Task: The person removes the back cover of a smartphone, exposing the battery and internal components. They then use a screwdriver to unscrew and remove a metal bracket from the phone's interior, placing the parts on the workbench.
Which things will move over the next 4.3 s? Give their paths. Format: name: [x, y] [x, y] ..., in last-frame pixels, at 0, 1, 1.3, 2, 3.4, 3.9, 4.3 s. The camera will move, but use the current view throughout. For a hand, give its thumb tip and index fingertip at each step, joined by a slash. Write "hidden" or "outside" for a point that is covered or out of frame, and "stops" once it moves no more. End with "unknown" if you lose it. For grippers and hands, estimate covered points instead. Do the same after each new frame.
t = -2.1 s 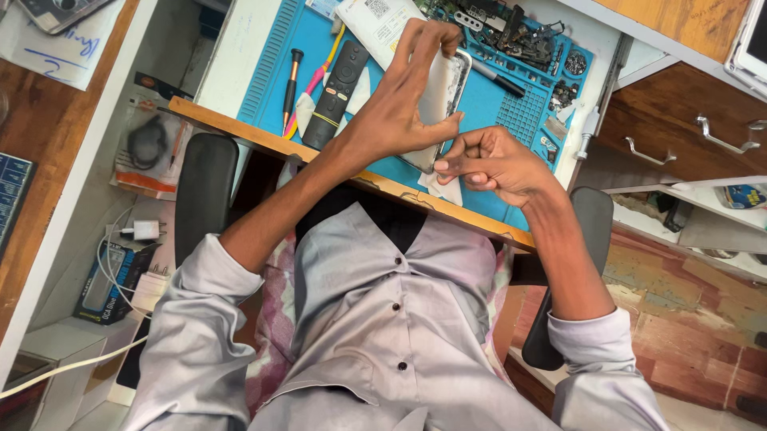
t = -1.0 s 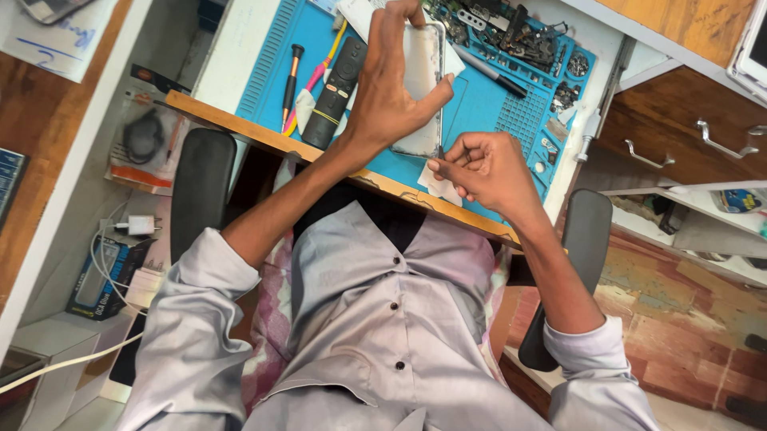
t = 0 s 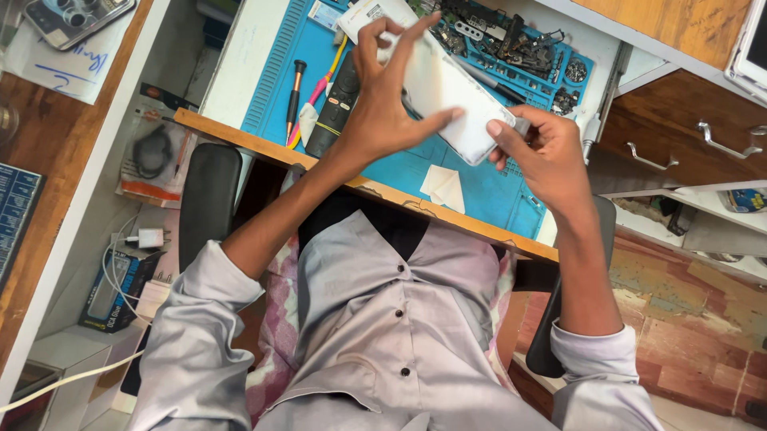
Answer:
smartphone body with yellow-edged battery: [451, 96] [429, 133] [431, 139] [428, 139] stops
silver-grey phone back cover: [451, 96] [437, 133] [440, 139] [438, 140] stops
small flat metal pry tool: [521, 125] [524, 104] [506, 106] [494, 114] [485, 118] [476, 126] [487, 126]
left hand: [454, 115]/[434, 24] [457, 165]/[468, 95] [467, 168]/[472, 103] [464, 170]/[471, 105] [456, 167]/[466, 121] [456, 168]/[466, 118] [458, 169]/[465, 107]
right hand: [494, 126]/[487, 128] [515, 103]/[527, 86] [512, 102]/[514, 94] [502, 118]/[511, 104] [497, 121]/[492, 110] [506, 124]/[491, 127] [493, 134]/[492, 120]

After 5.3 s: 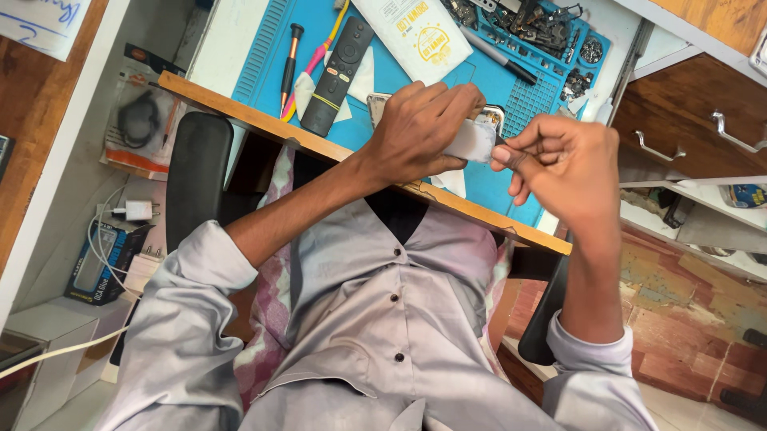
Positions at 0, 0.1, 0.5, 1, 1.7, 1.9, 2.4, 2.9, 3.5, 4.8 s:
smartphone body with yellow-edged battery: [436, 125] [437, 123] [433, 113] [440, 102] [439, 91] [434, 88] [436, 88] [430, 89] [440, 86] [429, 84]
silver-grey phone back cover: [451, 135] [451, 133] [443, 118] [443, 107] [436, 93] [428, 93] [428, 92] [421, 93] [431, 89] [414, 93]
small flat metal pry tool: [500, 141] [500, 137] [496, 121] [492, 127] [500, 97] [485, 100] [485, 103] [459, 125] [456, 134] [429, 140]
left hand: [465, 163]/[473, 110] [468, 160]/[471, 105] [466, 140]/[466, 89] [464, 134]/[456, 73] [480, 104]/[444, 68] [463, 72]/[416, 70] [464, 68]/[420, 67] [450, 65]/[410, 62] [475, 86]/[429, 60] [442, 75]/[406, 70]
right hand: [502, 146]/[507, 151] [502, 141]/[509, 147] [507, 121]/[505, 106] [498, 139]/[497, 124] [509, 110]/[512, 95] [490, 117]/[493, 108] [485, 118]/[489, 104] [460, 138]/[461, 132] [459, 145]/[459, 151] [437, 148]/[437, 153]

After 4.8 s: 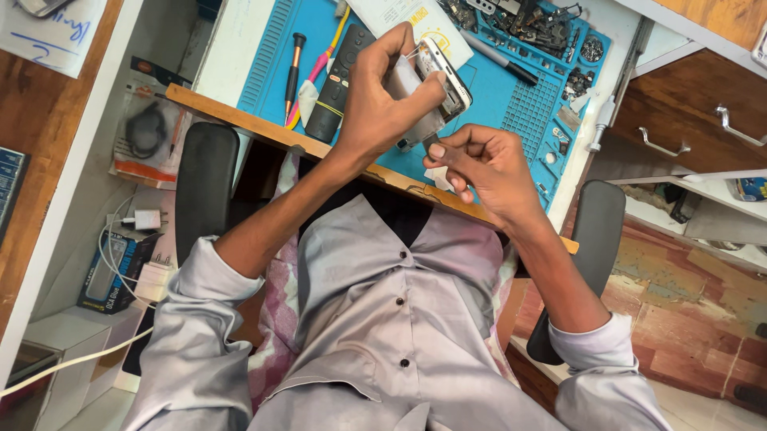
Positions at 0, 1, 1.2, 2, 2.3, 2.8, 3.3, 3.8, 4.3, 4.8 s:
smartphone body with yellow-edged battery: [429, 87] [443, 89] [438, 84] [437, 79] [436, 77] [440, 80] [443, 79] [443, 93] [441, 87] [400, 49]
silver-grey phone back cover: [415, 96] [418, 104] [410, 103] [409, 103] [407, 102] [398, 111] [406, 106] [436, 139] [412, 184] [419, 196]
small flat metal pry tool: [430, 142] [422, 149] [422, 144] [413, 150] [412, 150] [412, 152] [438, 142] [458, 137] [483, 132] [483, 132]
left hand: [442, 78]/[406, 74] [442, 91]/[434, 86] [432, 82]/[429, 78] [430, 77]/[428, 68] [425, 74]/[426, 64] [410, 76]/[443, 54] [402, 43]/[439, 92] [425, 122]/[449, 105] [436, 89]/[450, 22] [385, 21]/outside
right hand: [438, 150]/[438, 154] [428, 156]/[423, 155] [424, 152]/[430, 155] [423, 162]/[422, 161] [417, 159]/[423, 162] [421, 162]/[419, 162] [449, 148]/[449, 138] [483, 129]/[500, 113] [442, 192]/[420, 179] [433, 216]/[434, 196]

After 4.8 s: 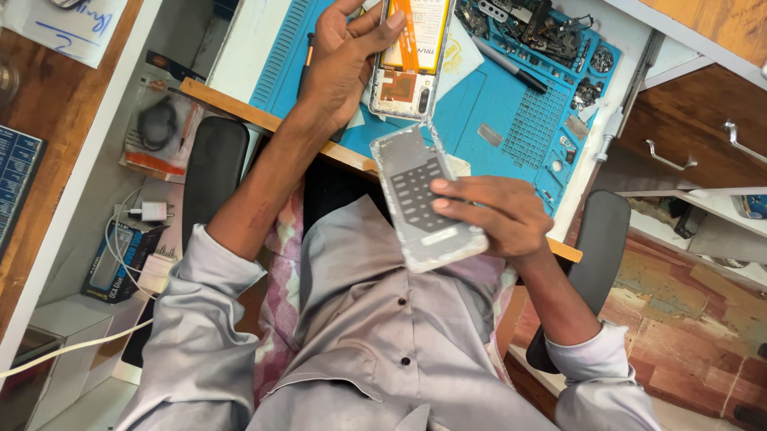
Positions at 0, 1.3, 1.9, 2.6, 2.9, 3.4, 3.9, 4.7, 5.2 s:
smartphone body with yellow-edged battery: [411, 50] [416, 38] [391, 41] [421, 83] [383, 59] [381, 54] [370, 49] [313, 16] [321, 22]
silver-grey phone back cover: [427, 196] [570, 109] [580, 69] [500, 78] [449, 34] [446, 35] [425, 21] outside outside
small flat metal pry tool: [489, 134] [489, 134] [489, 134] [489, 134] [488, 132] [492, 134] [577, 125] stops
white packet with yellow logo: [455, 50] [455, 50] [455, 50] [455, 50] [455, 50] [455, 50] [455, 50] [404, 23] [369, 33]
left hand: [398, 22]/outside [376, 10]/outside [362, 4]/outside [461, 90]/[452, 90] [423, 34]/[416, 36] [412, 31]/[411, 34] [386, 11]/[392, 18] outside outside
right hand: [440, 218]/[442, 197] [576, 123]/[586, 111] [569, 120]/[580, 106] [522, 109]/[552, 80] [494, 136]/[509, 132] [496, 143]/[510, 145] [584, 129]/[593, 126] [464, 57]/[475, 60] [379, 96]/[377, 107]

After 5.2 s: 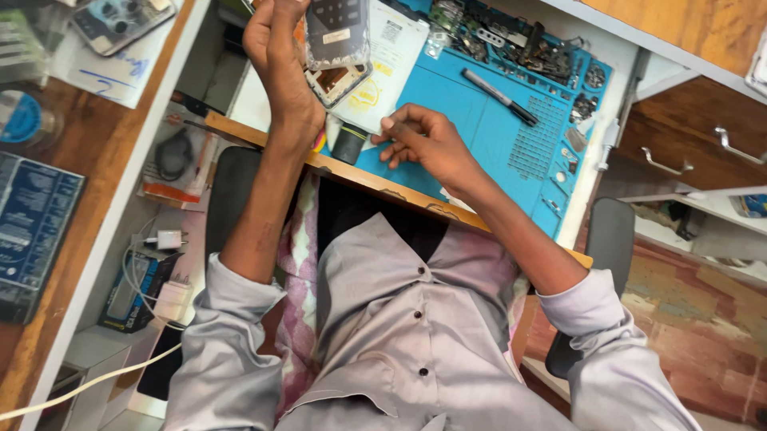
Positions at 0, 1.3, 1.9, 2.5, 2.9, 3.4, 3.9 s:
smartphone body with yellow-edged battery: [330, 57] [402, 120] [404, 115] [410, 118] [458, 114] [550, 143] [517, 156]
silver-grey phone back cover: [337, 24] [458, 144] stops
folded white tissue: [453, 198] [531, 59] [433, 42] stops
grey marker with black cap: [500, 97] [500, 97] [514, 97] [605, 122] [631, 110] stops
left hand: [292, 2]/[312, 16] [441, 128]/[414, 128] [432, 150]/[419, 123] [437, 144]/[425, 120] [466, 120]/[426, 16] [466, 122]/[477, 119] [458, 180]/[471, 151]
right hand: [385, 120]/[383, 130] [550, 57]/[557, 57] [511, 113]/[522, 105] [606, 113]/[619, 125] [473, 173]/[459, 138] [571, 109]/[566, 106] [526, 122]/[555, 89]

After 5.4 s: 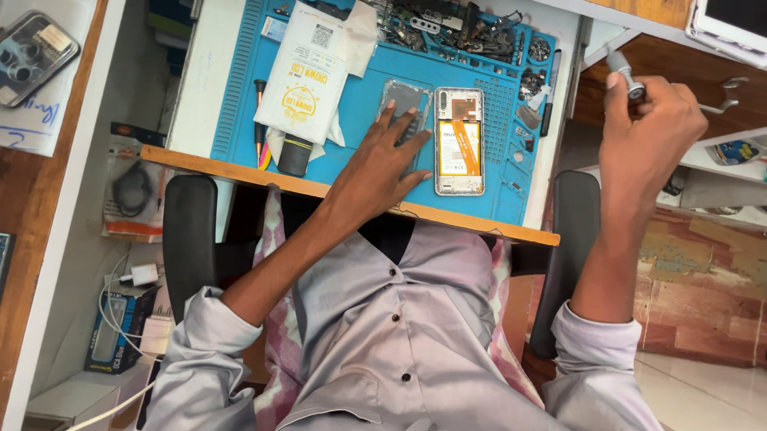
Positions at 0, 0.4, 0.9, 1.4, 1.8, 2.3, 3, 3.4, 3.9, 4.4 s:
silver precision screwdriver: [621, 68] [552, 89] [527, 88] [535, 87] [516, 90] [520, 87] [490, 107] [499, 104] [496, 107] [491, 104]
left hand: [426, 178]/[427, 132] [436, 180]/[446, 133] [439, 204]/[481, 177] [429, 170]/[448, 122] [410, 169]/[423, 111] [429, 183]/[446, 142] [427, 184]/[444, 144] [426, 186]/[440, 146] [427, 180]/[444, 142] [428, 182]/[454, 106]
right hand: [616, 75]/[627, 92] [547, 80]/[553, 85] [503, 92]/[539, 44] [521, 81]/[559, 44] [509, 83]/[533, 54] [512, 81]/[548, 45] [478, 105]/[491, 77] [486, 104]/[500, 75] [508, 109]/[496, 77] [495, 105]/[485, 75]

